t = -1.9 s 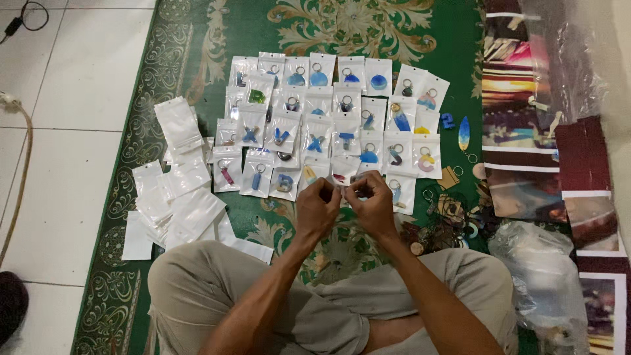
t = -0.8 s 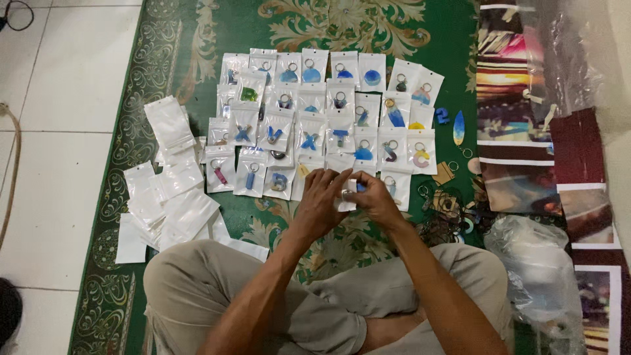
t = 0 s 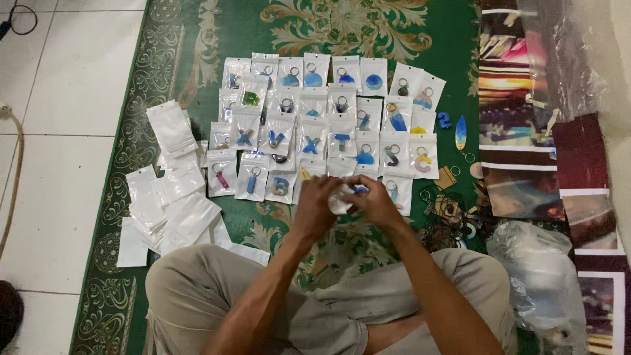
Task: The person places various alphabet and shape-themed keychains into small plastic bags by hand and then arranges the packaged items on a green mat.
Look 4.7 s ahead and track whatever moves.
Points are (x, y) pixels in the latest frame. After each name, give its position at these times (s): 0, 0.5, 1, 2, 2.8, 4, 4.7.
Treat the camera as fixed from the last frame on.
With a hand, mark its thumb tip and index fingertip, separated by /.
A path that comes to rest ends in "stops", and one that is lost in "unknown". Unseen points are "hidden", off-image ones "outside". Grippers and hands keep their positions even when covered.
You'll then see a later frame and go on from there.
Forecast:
small white zip bag: (339, 200) (328, 188) (341, 198) (341, 192) (341, 193) (345, 196) (349, 191)
blue letter V keychain: (360, 189) (353, 177) (347, 191) (347, 189) (343, 191) (339, 195) (348, 197)
left hand: (332, 205)/(347, 187) (315, 197)/(326, 175) (331, 193)/(346, 184) (339, 189)/(338, 189) (338, 191)/(336, 190) (342, 198)/(340, 200) (351, 204)/(347, 191)
right hand: (339, 199)/(341, 185) (349, 188)/(351, 170) (345, 195)/(347, 182) (339, 188)/(343, 188) (347, 190)/(346, 192) (340, 204)/(343, 201) (362, 175)/(365, 180)

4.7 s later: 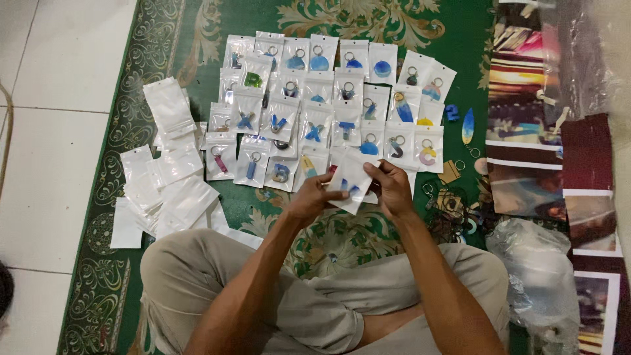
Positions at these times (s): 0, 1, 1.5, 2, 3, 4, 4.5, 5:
small white zip bag: (351, 180) (345, 193) (344, 194) (334, 180) (383, 108) (378, 108) stops
blue letter V keychain: (349, 187) (344, 204) (345, 207) (333, 193) (382, 115) (376, 115) stops
small white zip bag: (170, 107) (170, 107) (170, 107) (170, 107) (170, 107) (170, 107) (171, 112) (228, 124)
left hand: (353, 195)/(349, 181) (340, 175)/(337, 183) (341, 173)/(335, 187) (322, 161)/(324, 175) (221, 156)/(217, 149) (167, 138)/(160, 136) (178, 140)/(167, 138) (179, 131)/(159, 124)
right hand: (365, 165)/(367, 171) (354, 172)/(363, 184) (349, 177)/(355, 186) (330, 173)/(347, 187) (389, 109)/(393, 105) (182, 131)/(192, 128) (187, 125)/(190, 126) (248, 130)/(248, 134)

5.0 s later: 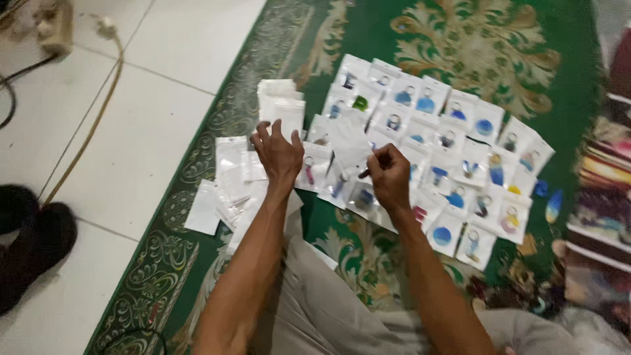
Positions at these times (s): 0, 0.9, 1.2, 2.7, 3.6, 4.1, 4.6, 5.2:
small white zip bag: (351, 144) (461, 267) (458, 270) (452, 290) (455, 273) (441, 243) (431, 246) (443, 243)
left hand: (296, 135)/(279, 123) (471, 298)/(470, 253) (475, 303)/(469, 260) (500, 275)/(466, 259) (462, 265)/(441, 264) (458, 253)/(443, 224) (448, 251)/(441, 247) (457, 253)/(449, 251)
right hand: (371, 156)/(369, 160) (476, 273)/(467, 278) (473, 270)/(464, 277) (470, 283)/(465, 273) (472, 273)/(443, 276) (469, 252)/(441, 245) (454, 265)/(433, 252) (464, 285)/(440, 278)

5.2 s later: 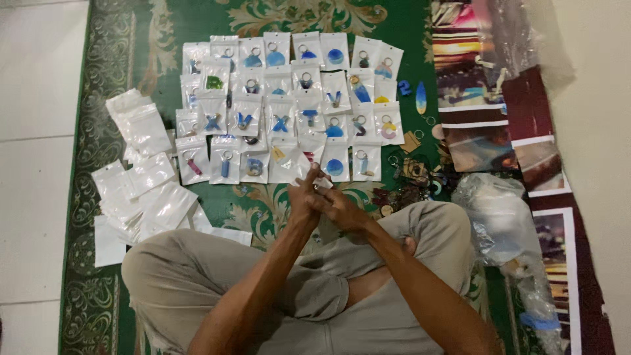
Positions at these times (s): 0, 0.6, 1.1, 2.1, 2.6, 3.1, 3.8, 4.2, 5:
small white zip bag: (298, 170) (365, 161) (371, 166) (276, 170) (281, 172) (281, 173) (280, 172) (285, 174) (288, 171)
blue curved resin keychain: hidden hidden hidden (306, 183) (312, 175) (312, 173) (314, 173) (309, 177) (313, 179)
left hand: (321, 173)/(323, 175) (394, 182)/(362, 174) (392, 186)/(383, 186) (304, 174)/(297, 169) (316, 176)/(300, 172) (310, 170)/(292, 173) (312, 174)/(299, 168) (306, 167)/(293, 165) (318, 177)/(300, 166)
right hand: (308, 195)/(299, 199) (424, 169)/(420, 166) (439, 183)/(441, 183) (310, 180)/(304, 173) (315, 180)/(314, 166) (318, 178)/(315, 163) (320, 178)/(318, 165) (312, 186)/(312, 176) (316, 181)/(314, 181)

